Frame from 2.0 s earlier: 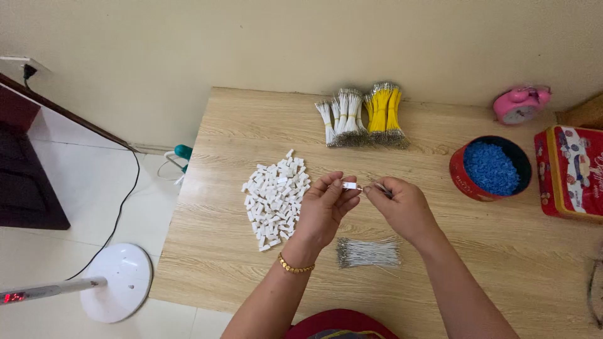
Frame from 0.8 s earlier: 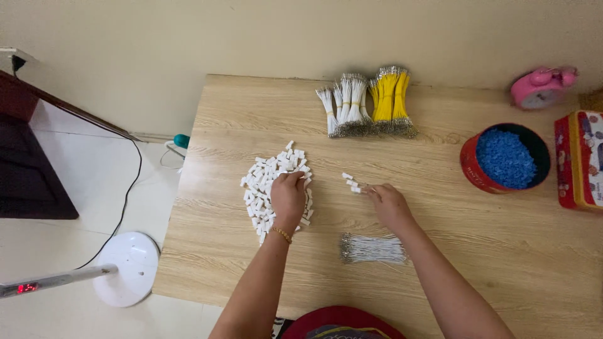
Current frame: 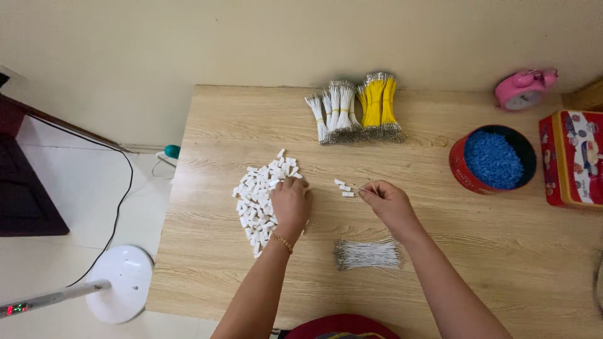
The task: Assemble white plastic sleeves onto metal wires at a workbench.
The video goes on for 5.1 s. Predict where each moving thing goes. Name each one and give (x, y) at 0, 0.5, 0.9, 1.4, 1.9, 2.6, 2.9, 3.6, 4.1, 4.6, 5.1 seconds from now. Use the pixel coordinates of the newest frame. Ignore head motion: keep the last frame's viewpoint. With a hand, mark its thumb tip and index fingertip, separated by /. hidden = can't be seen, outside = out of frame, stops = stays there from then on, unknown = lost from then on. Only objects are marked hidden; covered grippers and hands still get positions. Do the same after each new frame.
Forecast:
small bunch of white metal-tipped wires: (369, 189) (377, 190) (379, 193) (380, 194) (382, 193) (368, 196) (363, 205) (364, 202) (356, 198) (369, 191) (374, 197)
white plastic sleeve: hidden (350, 199) (353, 200) (341, 191) (345, 192) (345, 194) (343, 203) (345, 197) stops
left hand: (309, 193)/(305, 188) (345, 188)/(351, 185) (347, 193)/(353, 186) (334, 187)/(335, 178) (336, 190)/(338, 179) (338, 193)/(339, 184) (337, 205)/(334, 197) (339, 198)/(339, 190) (308, 194)/(304, 190) (335, 185)/(332, 177) (330, 184)/(330, 181)
right hand: (363, 195)/(363, 193) (358, 196)/(360, 191) (358, 194)/(360, 194) (363, 198)/(362, 199) (365, 196)/(365, 198) (359, 195)/(357, 203) (355, 208)/(354, 210) (358, 204)/(355, 203) (356, 202)/(352, 197) (363, 193)/(362, 188) (364, 198)/(359, 195)

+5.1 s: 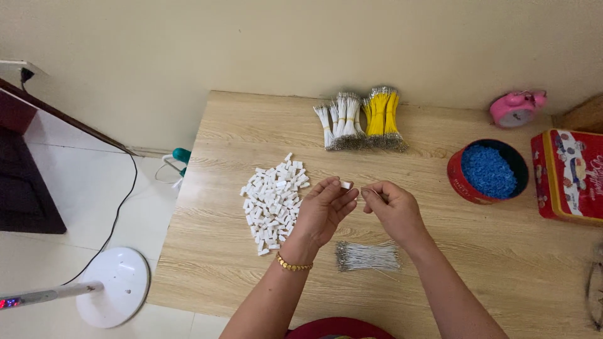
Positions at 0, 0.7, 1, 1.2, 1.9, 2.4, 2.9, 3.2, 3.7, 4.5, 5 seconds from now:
small bunch of white metal-tipped wires: (377, 194) (377, 196) (377, 192) (373, 195) (365, 196) (367, 198) (358, 205) (362, 202) (367, 191) (373, 199) (366, 202)
white plastic sleeve: (345, 185) (352, 188) (354, 189) (354, 190) (353, 195) (350, 196) (348, 203) stops
white plastic sleeve: hidden hidden hidden hidden hidden hidden hidden hidden (332, 182) (349, 194) (351, 197)
left hand: (336, 182)/(336, 179) (342, 185)/(342, 183) (345, 185)/(343, 184) (345, 187)/(342, 185) (345, 194)/(341, 194) (342, 195)/(342, 196) (339, 203)/(335, 201) (303, 192)/(300, 184) (331, 191)/(333, 183) (339, 193)/(344, 189) (341, 192)/(344, 190)
right hand: (367, 195)/(363, 193) (368, 198)/(363, 201) (367, 198)/(365, 199) (365, 197)/(362, 200) (361, 198)/(363, 202) (359, 199)/(357, 200) (359, 208)/(356, 208) (366, 206)/(359, 202) (366, 195)/(366, 189) (367, 204)/(365, 200) (367, 203)/(362, 204)

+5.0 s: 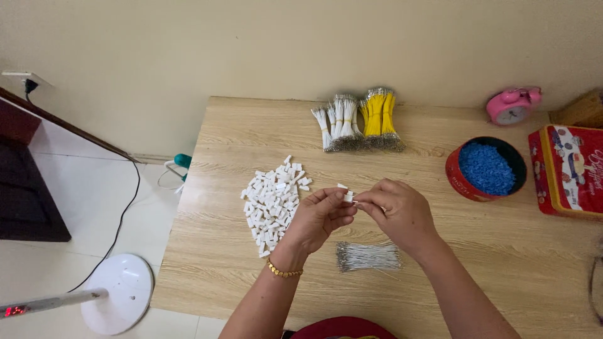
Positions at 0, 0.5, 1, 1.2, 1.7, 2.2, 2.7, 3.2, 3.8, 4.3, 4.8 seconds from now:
thicker bunch of white metal-tipped wires: hidden hidden hidden hidden hidden (354, 236) (362, 218) (379, 203) (372, 198) stops
white plastic sleeve: hidden hidden hidden hidden (307, 183) hidden hidden hidden (354, 200) (342, 195) (343, 193)
left hand: (339, 193)/(342, 191) (341, 193)/(346, 192) (334, 199)/(331, 193) (307, 189)/(304, 180) (314, 184)/(311, 178) (323, 211)/(323, 206) (358, 259)/(356, 253) (356, 233)/(354, 229) (350, 198)/(352, 197) (333, 188)/(339, 184) (330, 184)/(341, 192)
right hand: (364, 203)/(360, 204) (360, 201)/(359, 200) (357, 209)/(355, 207) (352, 209)/(350, 207) (355, 248)/(358, 237) (362, 244)/(361, 240) (367, 225)/(362, 223) (371, 210)/(371, 209) (362, 207)/(362, 202) (362, 205)/(363, 204) (357, 204)/(362, 204)

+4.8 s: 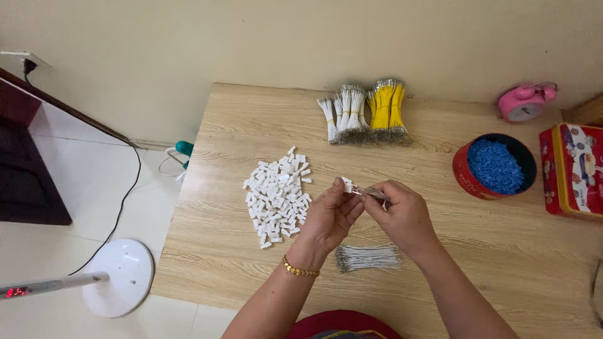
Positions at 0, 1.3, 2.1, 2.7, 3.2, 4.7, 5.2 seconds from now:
thicker bunch of white metal-tipped wires: (375, 194) (361, 195) (381, 186) (382, 192) (386, 191) (368, 196) (374, 186)
white plastic sleeve: hidden hidden (356, 189) (361, 192) (352, 188) (353, 195) (347, 206)
left hand: (336, 179)/(346, 187) (310, 185)/(310, 186) (350, 186)/(350, 182) (356, 196)/(355, 194) (343, 186)/(344, 180) (349, 192)/(346, 184) (306, 178)/(306, 177)
right hand: (363, 200)/(368, 200) (364, 201)/(364, 204) (370, 194)/(370, 193) (368, 199)/(370, 194) (372, 199)/(372, 196) (370, 206)/(369, 206) (375, 194)/(374, 188)

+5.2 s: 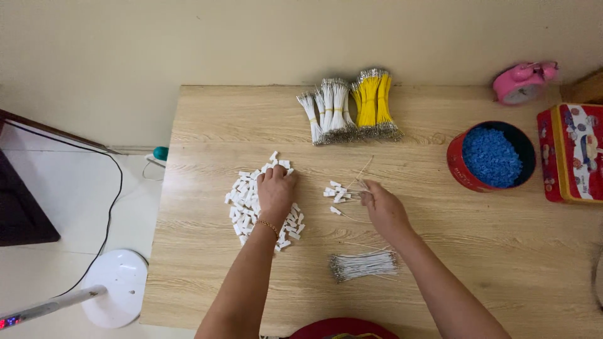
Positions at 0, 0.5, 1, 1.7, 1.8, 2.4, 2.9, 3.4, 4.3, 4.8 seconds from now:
thicker bunch of white metal-tipped wires: (364, 187) (365, 193) (370, 202) (365, 210) (363, 210) (359, 207) (356, 207) (362, 193) (367, 201) (374, 211)
white plastic sleeve: hidden (331, 194) (337, 200) (343, 202) (342, 202) (346, 201) (343, 207) (343, 207) hidden hidden
left hand: (293, 181)/(294, 180) (334, 198)/(335, 187) (334, 204)/(334, 192) (334, 201)/(336, 193) (332, 202)/(335, 194) (338, 201)/(339, 193) (315, 195)/(310, 186) (291, 175)/(292, 176) (334, 200)/(338, 191) (322, 201)/(330, 192)
right hand: (365, 196)/(364, 189) (354, 202)/(355, 205) (359, 211)/(358, 201) (357, 214)/(353, 211) (357, 214)/(353, 210) (352, 211)/(353, 213) (359, 212)/(354, 210) (368, 201)/(365, 207) (356, 212)/(351, 206) (357, 220)/(359, 215)

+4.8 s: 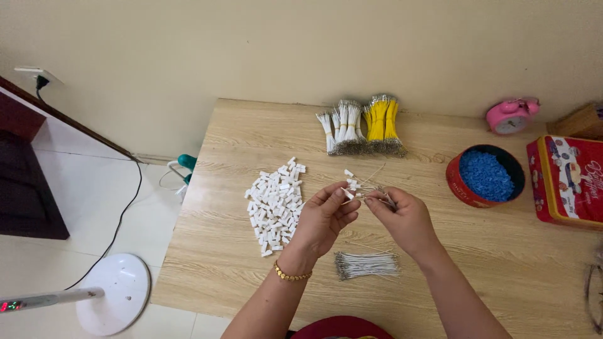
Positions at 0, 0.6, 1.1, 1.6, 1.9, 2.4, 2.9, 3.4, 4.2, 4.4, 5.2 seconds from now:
thicker bunch of white metal-tipped wires: (384, 198) (374, 207) (370, 202) (360, 209) (364, 195) (380, 191) (382, 195) (380, 197) (368, 205) (364, 208) (372, 199)
white plastic sleeve: (348, 194) (353, 198) (355, 199) (346, 207) (339, 202) hidden hidden hidden hidden hidden hidden
white plastic sleeve: hidden hidden hidden hidden hidden (351, 190) (357, 197) (355, 198) (353, 203) (352, 206) (344, 205)
left hand: (339, 190)/(344, 184) (343, 192)/(344, 199) (347, 188)/(344, 197) (307, 188)/(304, 181) (297, 182)/(292, 184) (346, 192)/(347, 185) (351, 196)/(355, 191) (346, 193)/(351, 192) (346, 192)/(348, 198) (349, 195)/(349, 202) (302, 180)/(298, 170)
right hand: (369, 205)/(371, 201) (365, 209)/(362, 206) (362, 205)/(359, 205) (362, 214)/(359, 212) (366, 201)/(361, 197) (367, 198)/(365, 193) (367, 200)/(365, 193) (369, 206)/(369, 198) (363, 209)/(362, 207) (360, 211)/(359, 208) (370, 205)/(371, 205)

